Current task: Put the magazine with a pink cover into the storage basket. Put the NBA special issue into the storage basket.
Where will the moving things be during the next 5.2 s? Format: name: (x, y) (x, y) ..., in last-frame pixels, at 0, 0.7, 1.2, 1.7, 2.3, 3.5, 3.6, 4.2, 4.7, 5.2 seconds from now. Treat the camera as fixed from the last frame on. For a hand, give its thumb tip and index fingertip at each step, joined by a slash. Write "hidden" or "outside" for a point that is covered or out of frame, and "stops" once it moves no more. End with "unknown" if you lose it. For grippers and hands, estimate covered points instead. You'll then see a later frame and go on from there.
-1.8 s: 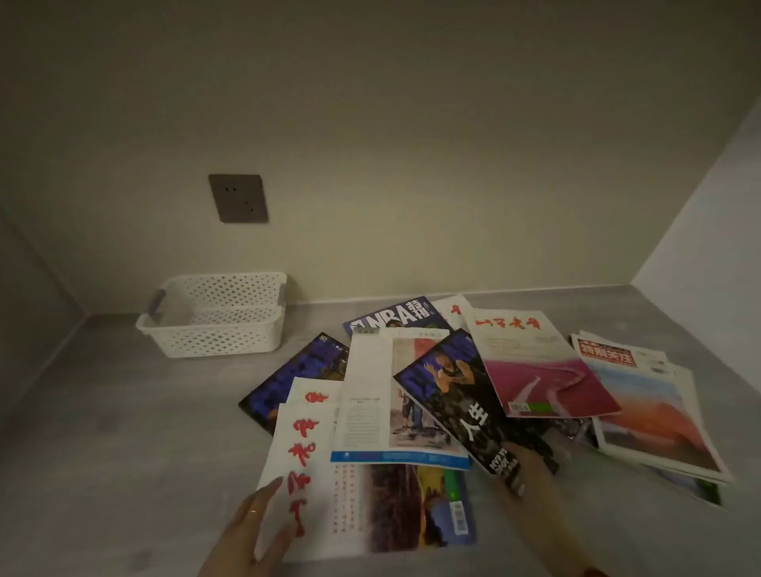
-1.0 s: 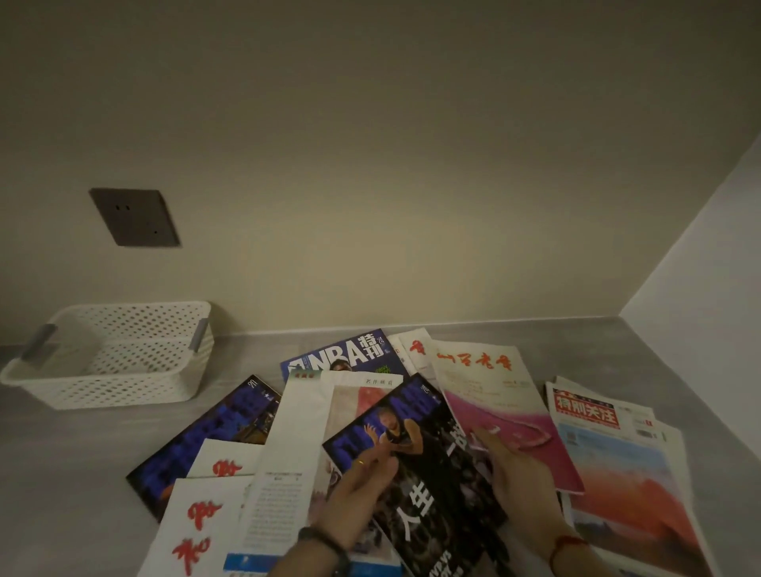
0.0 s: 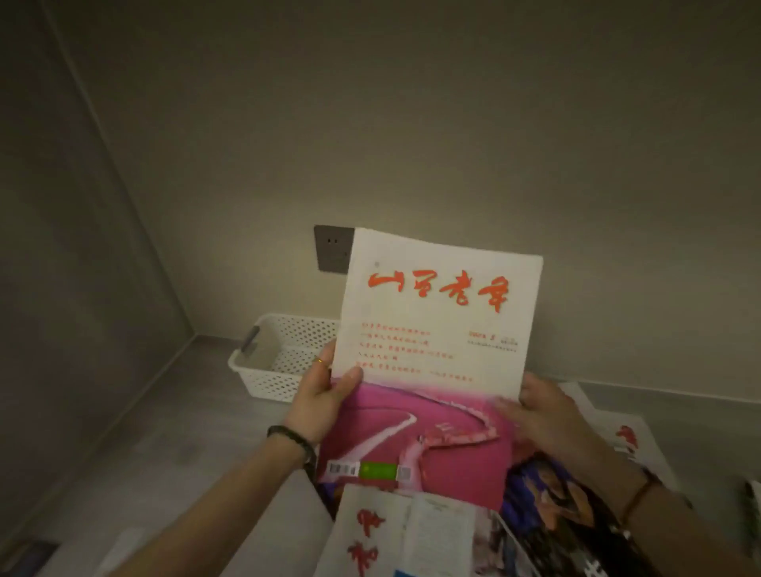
white and pink magazine: (430, 375) (306, 278) (318, 297) (310, 299) (310, 299) (310, 299) (310, 299) (310, 299) (310, 299) hidden
white NBA magazine with black back cover: (577, 535) (577, 535) (577, 535) (577, 535) (603, 566) (556, 448) (494, 392) (356, 305) (320, 280) (337, 313)
left hand: (358, 370)/(362, 341) (257, 281)/(259, 279) (272, 298)/(267, 296) (292, 347)/(290, 345) (481, 480)/(461, 467) (603, 415)/(558, 394) (546, 399)/(523, 386) (290, 296)/(298, 271) (254, 269)/(253, 261) (274, 296)/(263, 294)
right hand: (486, 400)/(479, 374) (353, 297)/(352, 306) (360, 312)/(361, 312) (439, 377)/(441, 372) (612, 572)/(627, 533) (592, 436)/(577, 432) (533, 446)/(514, 419) (398, 339)/(404, 322) (347, 289)/(348, 290) (356, 320)/(357, 324)

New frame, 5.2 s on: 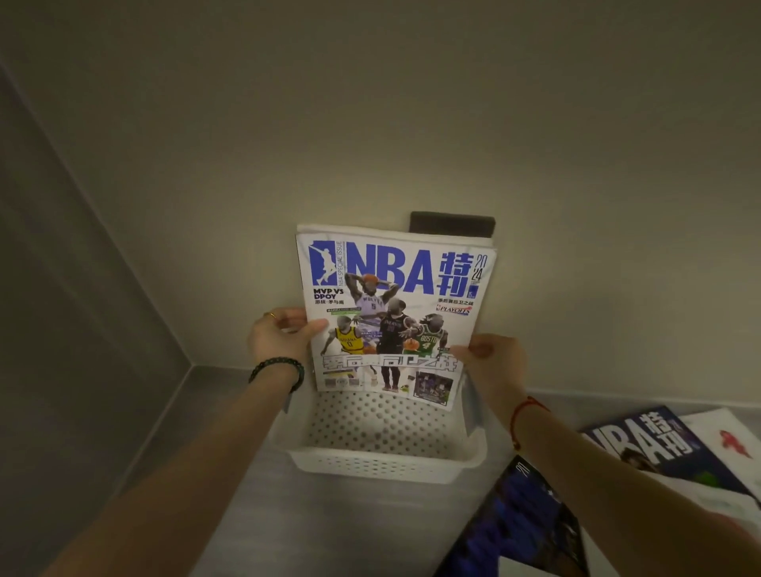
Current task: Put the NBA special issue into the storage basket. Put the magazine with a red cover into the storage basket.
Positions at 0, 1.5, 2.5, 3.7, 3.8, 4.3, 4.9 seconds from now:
white NBA magazine with black back cover: (392, 324) (307, 282) (307, 282) hidden hidden hidden hidden
white magazine with red and purple festival cover: hidden outside (514, 403) (394, 328) (394, 325) (394, 335) (394, 335)
left hand: (325, 318)/(309, 316) outside (447, 414)/(456, 415) (315, 321)/(304, 309) (322, 322)/(303, 308) (490, 463)/(459, 419) outside
right hand: (453, 349)/(455, 355) outside (619, 457)/(603, 433) (460, 332)/(460, 341) (461, 333)/(460, 338) (750, 492)/(729, 449) outside

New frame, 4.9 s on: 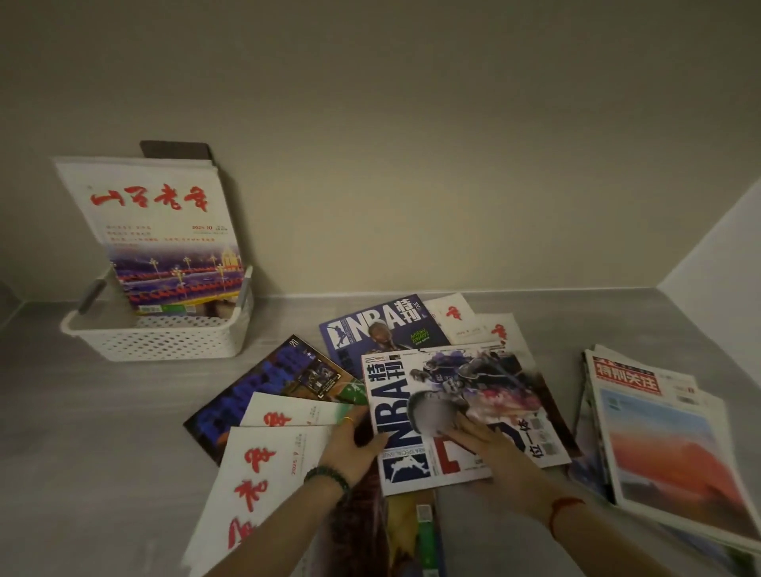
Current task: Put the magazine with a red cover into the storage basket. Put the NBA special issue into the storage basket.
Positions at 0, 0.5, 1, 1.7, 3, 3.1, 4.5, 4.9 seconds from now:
NBA magazine with large number 3: (461, 413) (434, 377) (368, 361) (134, 184) (102, 222) stops
white magazine with red autumn forest cover: (312, 506) (312, 506) (312, 506) (312, 506) (312, 506) (312, 506) (275, 422) (185, 314)
left hand: (391, 431)/(375, 406) (419, 387)/(407, 382) (319, 340)/(326, 313) (42, 171)/(31, 162) (100, 263)/(75, 253) (107, 292)/(94, 273) (191, 498)/(182, 477) (91, 363)/(87, 347)
right hand: (462, 478)/(443, 418) (417, 396)/(409, 394) (386, 340)/(411, 298) (197, 199)/(204, 204) (261, 264)/(268, 245) (290, 297)/(292, 278) (331, 401)/(338, 398) (271, 307)/(258, 293)

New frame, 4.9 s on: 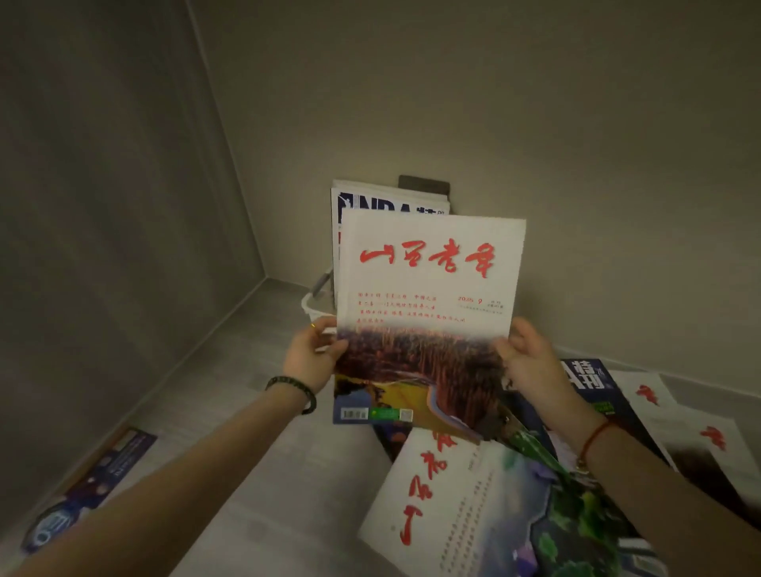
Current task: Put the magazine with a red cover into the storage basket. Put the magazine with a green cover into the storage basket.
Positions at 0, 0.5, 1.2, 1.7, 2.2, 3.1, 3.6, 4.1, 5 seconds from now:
white magazine with red autumn forest cover: (424, 324) (382, 216) (379, 254) (383, 253) (383, 253) (383, 253) (383, 253) hidden hidden
white magazine with green landscape cover: (493, 512) (493, 512) (493, 512) (493, 512) (485, 528) (454, 358) (405, 219) (394, 265) (384, 261)
left hand: (344, 341)/(346, 328) (328, 219)/(327, 218) (338, 253)/(335, 248) (344, 339)/(336, 328) (397, 497)/(373, 472) (378, 371)/(377, 362) (331, 225)/(333, 221) (339, 265)/(332, 259) (348, 328)/(333, 316)
right hand: (491, 337)/(483, 321) (438, 242)/(434, 239) (431, 267)/(437, 258) (481, 370)/(483, 343) (516, 532)/(516, 456) (524, 383)/(519, 375) (435, 249)/(443, 238) (422, 279)/(420, 283) (492, 365)/(512, 327)

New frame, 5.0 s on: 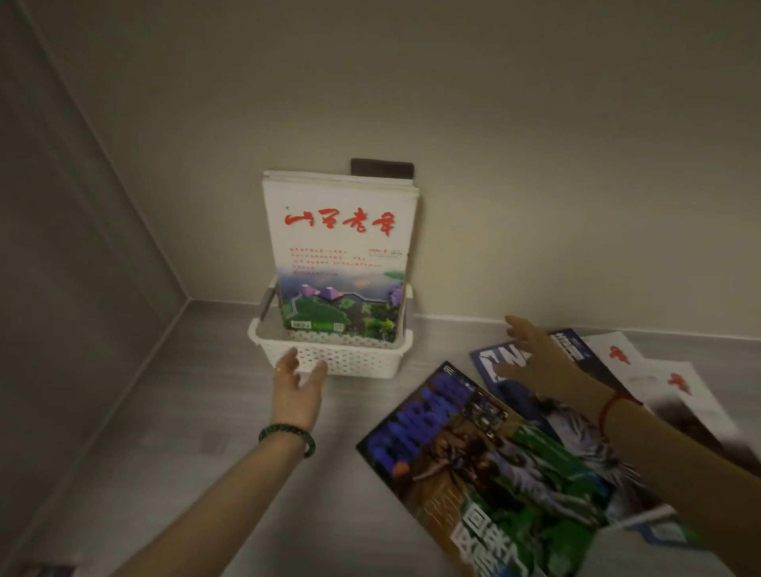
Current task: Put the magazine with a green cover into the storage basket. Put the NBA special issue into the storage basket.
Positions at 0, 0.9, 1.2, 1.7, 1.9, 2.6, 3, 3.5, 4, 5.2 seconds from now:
dark NBA magazine with green court cover: (490, 482) (455, 453) (463, 445) (409, 306) (373, 222) (351, 277) (348, 274) (338, 270) stops
blue NBA magazine with Wolves player: (577, 422) (577, 422) (577, 422) (577, 422) (577, 422) (577, 422) (577, 422) (577, 422) (566, 426) (410, 255)
left hand: (321, 360)/(296, 346) (466, 531)/(452, 509) (480, 515)/(449, 467) (338, 360)/(326, 303) (280, 250)/(281, 222) (284, 276)/(276, 267) (283, 276)/(275, 265) (411, 350)/(404, 337) (528, 415)/(539, 422) (328, 270)/(338, 256)
right hand: (493, 368)/(503, 319) (555, 510)/(555, 460) (555, 493)/(556, 439) (489, 322)/(474, 313) (425, 254)/(420, 244) (388, 276)/(393, 285) (399, 280)/(401, 250) (587, 392)/(592, 354) (643, 500)/(640, 439) (478, 271)/(476, 254)

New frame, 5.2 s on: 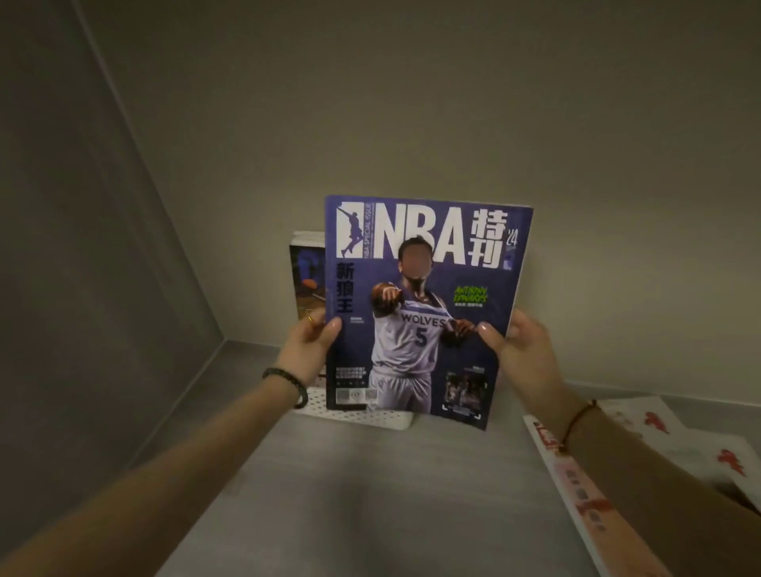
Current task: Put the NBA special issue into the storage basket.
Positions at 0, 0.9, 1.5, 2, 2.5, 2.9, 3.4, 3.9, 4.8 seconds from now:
blue NBA magazine with Wolves player: (419, 309) (357, 320) stops
Special Focus magazine with peach field cover: (594, 512) (594, 512) (594, 512) (644, 519) (650, 508) (610, 451) (387, 290) (346, 321) (351, 329)
left hand: (339, 322)/(349, 310) (308, 326)/(292, 322) (450, 404)/(446, 402) (578, 481)/(607, 502) (613, 492)/(597, 464) (549, 448)/(546, 418) (318, 296)/(325, 290) (303, 321)/(296, 318) (405, 367)/(403, 376)
right hand: (481, 329)/(480, 311) (409, 325)/(410, 327) (589, 448)/(582, 431) outside/(706, 531) outside/(700, 535) (665, 444)/(661, 439) (449, 306)/(451, 303) (398, 324)/(399, 325) (536, 408)/(546, 379)

